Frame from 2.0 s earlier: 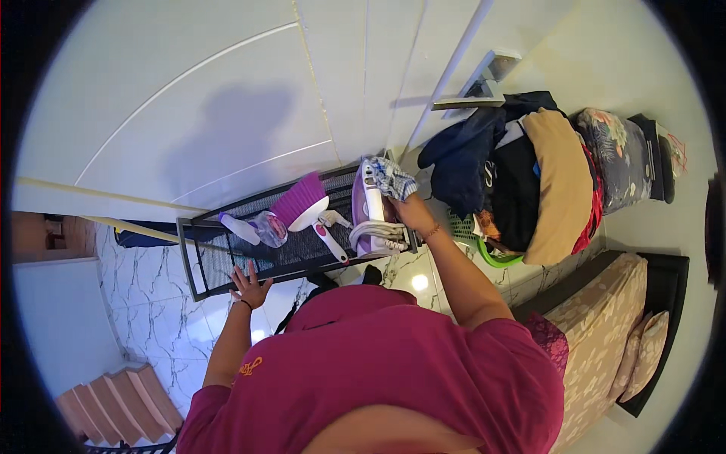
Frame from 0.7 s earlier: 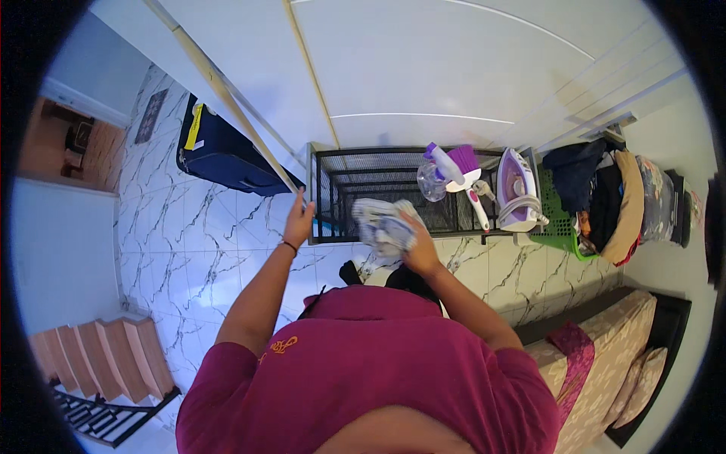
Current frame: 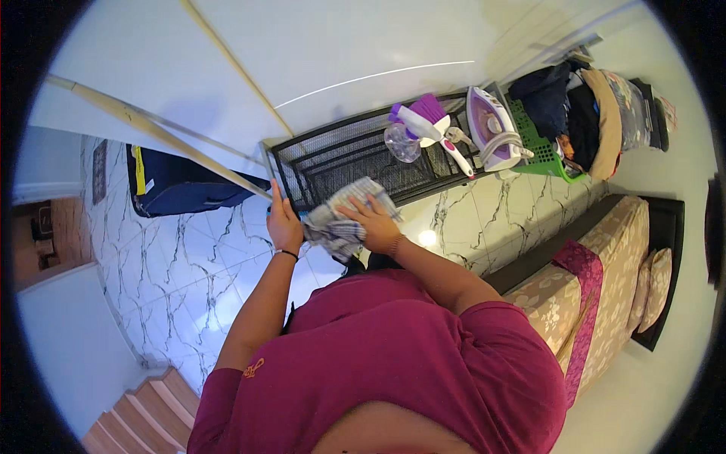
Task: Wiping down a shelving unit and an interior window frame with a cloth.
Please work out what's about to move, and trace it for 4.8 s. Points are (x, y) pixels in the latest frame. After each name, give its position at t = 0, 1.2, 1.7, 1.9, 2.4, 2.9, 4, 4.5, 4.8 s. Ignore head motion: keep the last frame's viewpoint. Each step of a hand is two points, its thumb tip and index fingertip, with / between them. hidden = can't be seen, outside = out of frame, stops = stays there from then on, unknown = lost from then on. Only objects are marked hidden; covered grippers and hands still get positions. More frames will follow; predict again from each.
blue and white checkered cloth: (346, 216) (420, 175) (390, 199) (442, 218) (520, 148) (478, 93) (516, 164) (466, 212) (358, 214)
left hand: (285, 202)/(272, 180) (276, 200)/(265, 177) (278, 197)/(266, 175) (277, 197)/(266, 176) (355, 211)/(337, 186) (383, 206)/(350, 189) (397, 198)/(364, 180) (323, 219)/(291, 201) (308, 225)/(289, 210)
right hand: (358, 232)/(339, 219) (405, 187)/(415, 178) (388, 223)/(391, 200) (439, 234)/(442, 216) (523, 164)/(520, 149) (485, 109)/(479, 101) (521, 169)/(516, 166) (477, 215)/(471, 198) (371, 223)/(353, 213)

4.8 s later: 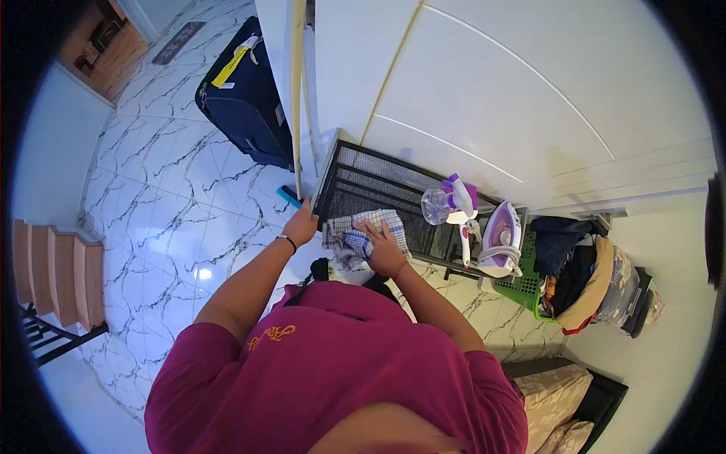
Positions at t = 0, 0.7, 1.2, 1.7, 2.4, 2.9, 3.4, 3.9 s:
blue and white checkered cloth: (361, 236) (344, 226) (395, 241) (400, 254) (423, 253) (384, 261) (593, 261) (657, 185)
left hand: (316, 217)/(309, 195) (309, 220)/(305, 200) (301, 209)/(304, 191) (289, 199)/(289, 178) (286, 191)/(290, 169) (305, 202)/(300, 172) (360, 132)/(343, 85) (420, 100)/(403, 67)
right hand: (366, 250)/(358, 233) (342, 240)/(334, 221) (378, 259)/(404, 249) (400, 242)/(375, 241) (419, 243)/(396, 239) (395, 264)/(380, 266) (589, 266)/(583, 250) (639, 178)/(658, 181)

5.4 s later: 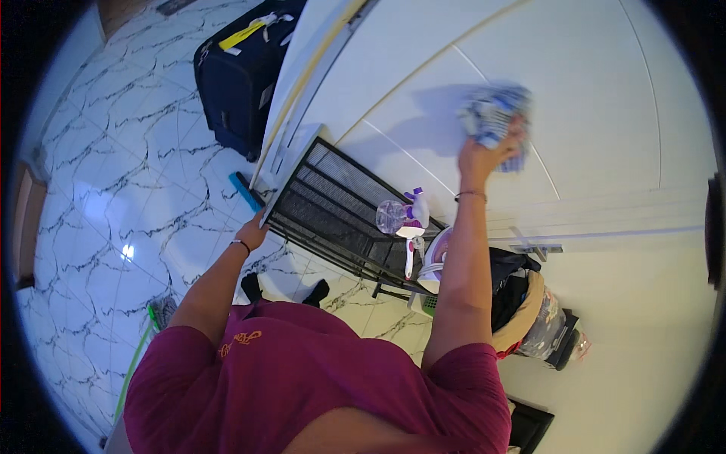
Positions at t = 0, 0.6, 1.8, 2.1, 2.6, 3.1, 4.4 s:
blue and white checkered cloth: (496, 119) (310, 148) (306, 224) (334, 243) (305, 210) (366, 263) (323, 200)
left hand: (264, 227)/(261, 209) (284, 213)/(284, 204) (305, 172)/(296, 169) (301, 170)/(293, 172) (298, 171)/(290, 171) (296, 171)/(288, 172) (290, 174)/(281, 173)
right hand: (469, 130)/(500, 113) (304, 166)/(310, 145) (308, 242)/(302, 217) (340, 260)/(331, 247) (290, 237)/(285, 227) (356, 278)/(354, 269) (310, 219)/(317, 194)

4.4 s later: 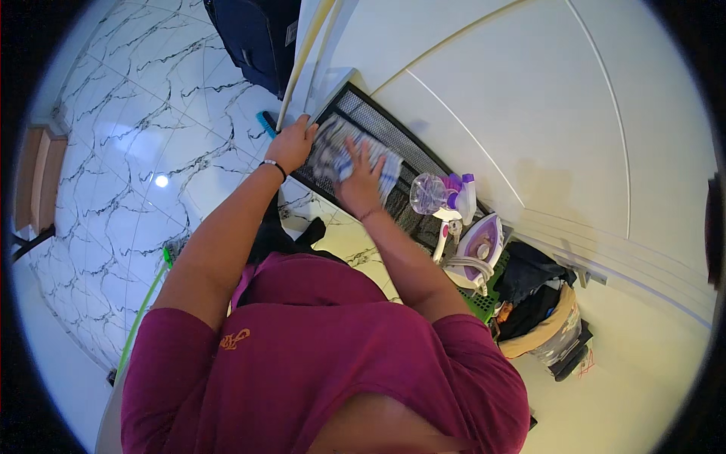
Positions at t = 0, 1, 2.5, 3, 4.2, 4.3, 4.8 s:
blue and white checkered cloth: (354, 158) (355, 139) (384, 222) (399, 236) (413, 253) (391, 239) (376, 226)
left hand: (315, 125)/(306, 121) (315, 126)/(307, 120) (305, 103)/(300, 107) stops
right hand: (336, 177)/(347, 150) (337, 160)/(343, 130) (362, 216)/(384, 219) (394, 218)/(387, 211) (414, 244)/(407, 234) (393, 229)/(384, 217) (382, 217)/(364, 204)

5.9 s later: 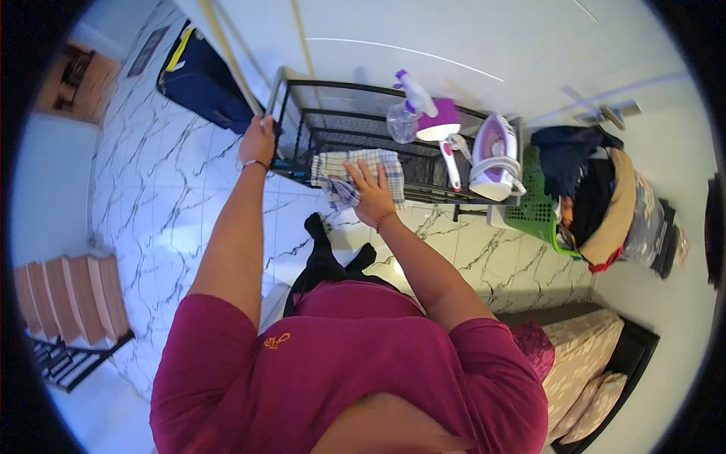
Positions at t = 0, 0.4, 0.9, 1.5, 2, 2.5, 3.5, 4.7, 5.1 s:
blue and white checkered cloth: (354, 177) (395, 186) (353, 179) (335, 177) (348, 176) (386, 179) (307, 136) (323, 170) (372, 177)
left hand: (269, 118)/(261, 117) (277, 120)/(267, 103) (280, 123)/(270, 102) (280, 125)/(269, 103) (283, 125)/(271, 103) (288, 125)/(272, 102) (278, 124)/(256, 110) (281, 131)/(271, 113) (273, 121)/(265, 105)
right hand: (360, 197)/(343, 181) (394, 203)/(374, 187) (354, 197)/(337, 184) (337, 194)/(321, 180) (346, 194)/(335, 173) (377, 199)/(366, 179) (305, 152)/(295, 129) (322, 197)/(310, 172) (344, 185)/(357, 176)

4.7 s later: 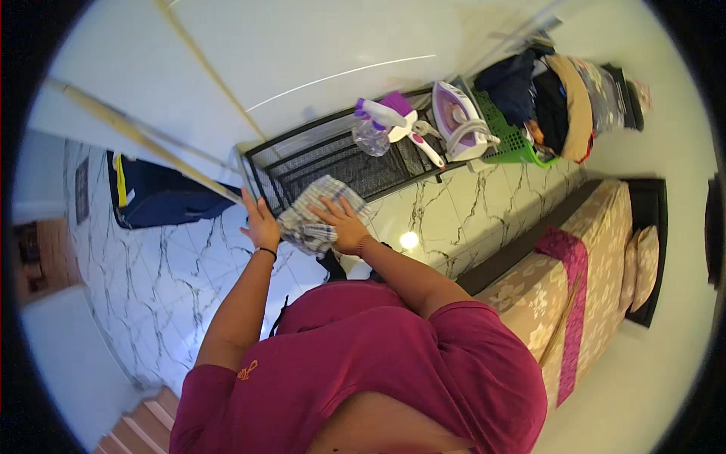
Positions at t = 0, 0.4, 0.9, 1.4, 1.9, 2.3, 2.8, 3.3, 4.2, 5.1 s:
blue and white checkered cloth: (319, 213) (361, 194) (394, 176) (434, 174) (454, 173) (404, 192) (320, 213) (336, 201) (305, 156) (365, 197)
left hand: (263, 202)/(242, 191) (250, 197)/(233, 186) (240, 199)/(225, 188) (238, 199)/(223, 188) (240, 198)/(224, 187) (238, 200)/(223, 190) (242, 198)/(228, 186) (249, 199)/(233, 188) (258, 203)/(240, 189) (250, 200)/(234, 192)
right hand: (331, 237)/(309, 222) (343, 215)/(348, 200) (372, 184)/(367, 182) (416, 174)/(398, 164) (438, 171)/(418, 160) (396, 186)/(370, 179) (328, 234)/(321, 205) (335, 222)/(330, 198) (301, 184)/(294, 161) (380, 212)/(362, 203)

